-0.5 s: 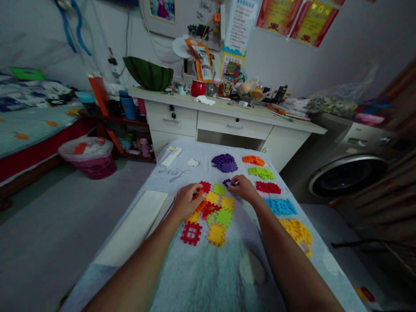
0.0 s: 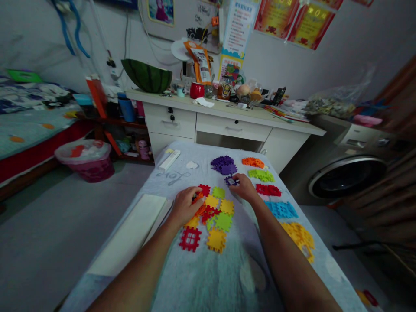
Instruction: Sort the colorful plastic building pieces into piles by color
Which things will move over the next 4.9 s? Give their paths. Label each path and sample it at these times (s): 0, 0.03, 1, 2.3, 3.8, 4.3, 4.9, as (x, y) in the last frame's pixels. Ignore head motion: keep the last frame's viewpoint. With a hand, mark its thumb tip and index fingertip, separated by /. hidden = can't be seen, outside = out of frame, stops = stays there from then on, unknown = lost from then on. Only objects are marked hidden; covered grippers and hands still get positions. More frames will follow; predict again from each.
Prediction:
small yellow square piece: (227, 206) (227, 206) (227, 206) (238, 202) (301, 234) stops
red triangle piece: (209, 212) (209, 212) (209, 212) (209, 212) (211, 212) (232, 195) (238, 200)
left hand: (202, 199)/(203, 192) (202, 199)/(203, 192) (203, 199)/(203, 192) (204, 200)/(203, 192) (202, 205)/(204, 196) (203, 202)/(203, 196) (202, 207)/(203, 197)
right hand: (232, 186)/(232, 180) (232, 184)/(233, 178) (229, 192)/(227, 189) (238, 209)/(237, 197) (219, 215)/(214, 206) (239, 200)/(234, 199) (244, 207)/(241, 202)

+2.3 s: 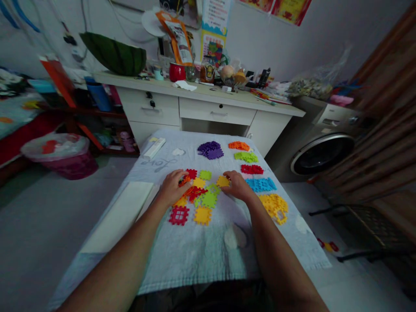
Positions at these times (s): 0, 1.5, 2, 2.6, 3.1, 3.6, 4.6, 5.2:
small yellow square piece: (223, 181) (276, 202) stops
red triangle piece: (196, 192) (198, 192) (217, 175) (224, 180) (245, 168) hidden hidden hidden
small green square piece: (205, 175) (205, 175) (205, 175) (205, 175) (205, 175) (205, 175) (206, 179) (213, 179)
left hand: (191, 182)/(189, 176) (189, 187)/(190, 179) (189, 183)/(189, 179) (189, 189)/(189, 179) (188, 187)/(189, 178) (187, 181)/(187, 176) (182, 175)/(184, 176) (183, 177)/(185, 174)
right hand: (223, 188)/(222, 177) (205, 194)/(201, 186) (223, 179)/(219, 179) (229, 186)/(227, 182) (250, 170)/(247, 170) (237, 171)/(235, 169) (208, 184)/(208, 181) (218, 176)/(214, 174)

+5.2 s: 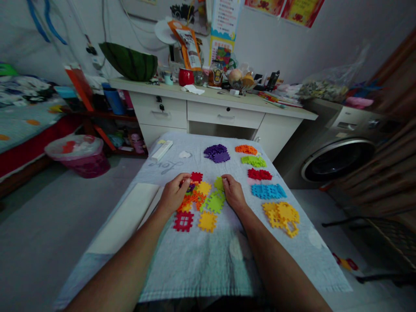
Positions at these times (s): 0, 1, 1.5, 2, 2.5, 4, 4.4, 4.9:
small green square piece: (219, 183) (221, 184) (222, 183) (227, 180) (255, 157) (259, 159) (257, 156) hidden
right hand: (224, 180)/(220, 178) (222, 188)/(223, 179) (225, 188)/(225, 177) (229, 186)/(229, 174) (258, 161)/(255, 153) (261, 160)/(259, 158) (261, 156)/(261, 154) (254, 157)/(252, 154)

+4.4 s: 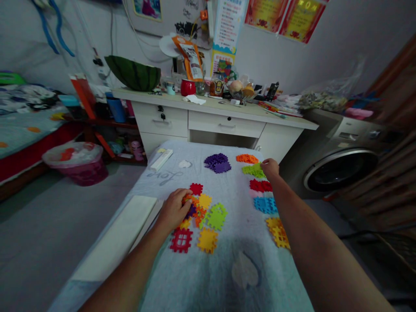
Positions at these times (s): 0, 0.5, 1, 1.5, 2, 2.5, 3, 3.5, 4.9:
small red square piece: (196, 189) (196, 189) (196, 189) (227, 176) (258, 181) hidden hidden hidden hidden
green arch piece: (216, 218) (216, 218) (216, 218) (216, 218) (216, 218) (216, 218) (215, 217) (218, 217) (249, 169)
left hand: (189, 200)/(192, 195) (189, 200)/(193, 195) (186, 198)/(190, 193) (188, 201)/(192, 197) (175, 202)/(173, 192) (141, 234)/(130, 215) (140, 229)/(132, 215) (189, 227)/(188, 208) (192, 207)/(189, 193)
right hand: (263, 166)/(262, 164) (256, 167)/(254, 165) (198, 196)/(199, 189) (228, 178)/(227, 178) (261, 181)/(260, 180) (245, 187)/(244, 182) (216, 218)/(215, 209) (217, 226)/(215, 211) (253, 166)/(252, 164)

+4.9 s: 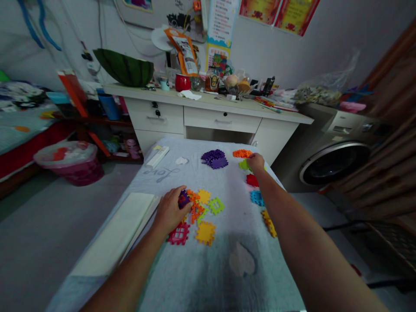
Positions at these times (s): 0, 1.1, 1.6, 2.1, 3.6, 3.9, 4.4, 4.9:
green window square piece: (216, 205) (220, 206) (259, 163) (257, 163) hidden hidden hidden hidden
small yellow square piece: (203, 197) (203, 197) (203, 197) (203, 197) (214, 189) (214, 190) (218, 188) (218, 187)
red window square piece: (179, 233) (177, 238) stops
right hand: (249, 161)/(248, 159) (221, 209)/(218, 202) (259, 161)/(260, 160) (257, 161)/(256, 161) (218, 197)/(215, 183) (216, 197)/(216, 184) (223, 196)/(218, 180) (222, 195)/(218, 179)

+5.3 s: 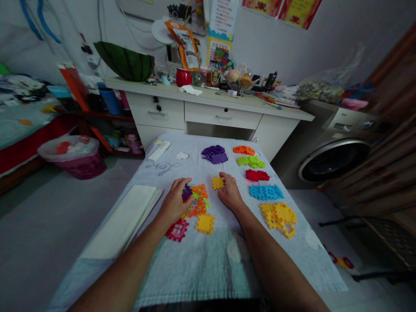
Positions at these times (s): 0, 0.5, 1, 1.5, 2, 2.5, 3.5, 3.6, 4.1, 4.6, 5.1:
small yellow square piece: (218, 183) (262, 196) (270, 210) (264, 210) stops
orange triangle piece: (200, 190) (200, 190) (200, 190) (202, 193) (212, 186) (217, 184) (246, 146) (245, 146) (243, 147) hidden hidden
purple window square piece: (187, 192) (187, 192) (186, 193) (188, 194) (188, 193) (188, 189) (191, 186) stops
left hand: (191, 197)/(192, 180) (193, 199)/(193, 186) (191, 200)/(192, 189) (191, 202)/(195, 189) (191, 201)/(190, 189) (190, 195)/(190, 184) (187, 193)/(190, 183) (188, 192)/(190, 183) (187, 194)/(190, 183) (185, 197)/(188, 183) (185, 198)/(189, 187)
right hand: (222, 190)/(219, 174) (271, 203)/(260, 187) (265, 211)/(259, 196) (212, 198)/(202, 185) (217, 195)/(211, 182) (221, 191)/(222, 180) (250, 148)/(249, 148) (247, 146)/(248, 147) (247, 149)/(245, 148) (208, 185)/(205, 181) (200, 186)/(196, 185)

